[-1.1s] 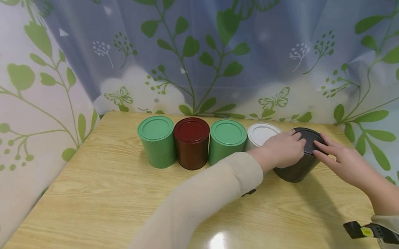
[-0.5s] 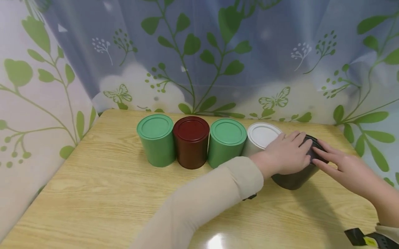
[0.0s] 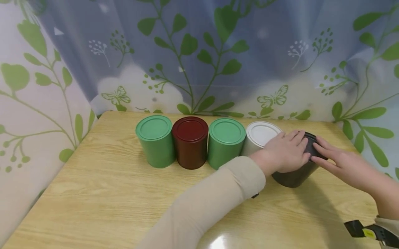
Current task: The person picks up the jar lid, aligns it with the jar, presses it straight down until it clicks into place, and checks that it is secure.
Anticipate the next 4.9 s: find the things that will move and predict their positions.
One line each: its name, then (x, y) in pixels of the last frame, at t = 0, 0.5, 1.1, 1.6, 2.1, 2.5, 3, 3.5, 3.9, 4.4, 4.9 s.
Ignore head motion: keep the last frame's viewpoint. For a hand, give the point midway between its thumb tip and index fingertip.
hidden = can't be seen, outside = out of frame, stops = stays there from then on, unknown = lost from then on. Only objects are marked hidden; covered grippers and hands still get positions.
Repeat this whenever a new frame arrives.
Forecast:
right hand: (306, 149) (305, 150) (306, 149) (306, 149) (299, 156) (299, 153) (300, 153) stops

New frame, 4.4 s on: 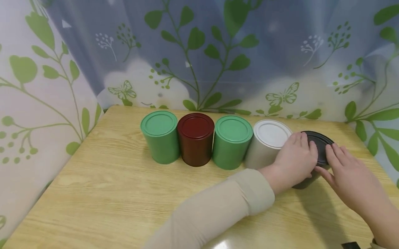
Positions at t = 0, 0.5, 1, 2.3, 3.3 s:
black jar lid: (315, 147) (315, 147) (316, 145) (316, 143) (315, 139)
black cylindrical jar: (307, 173) (309, 173) (311, 170) (308, 167) (305, 162)
left hand: (306, 157) (306, 148) (306, 165) (301, 158) (293, 173)

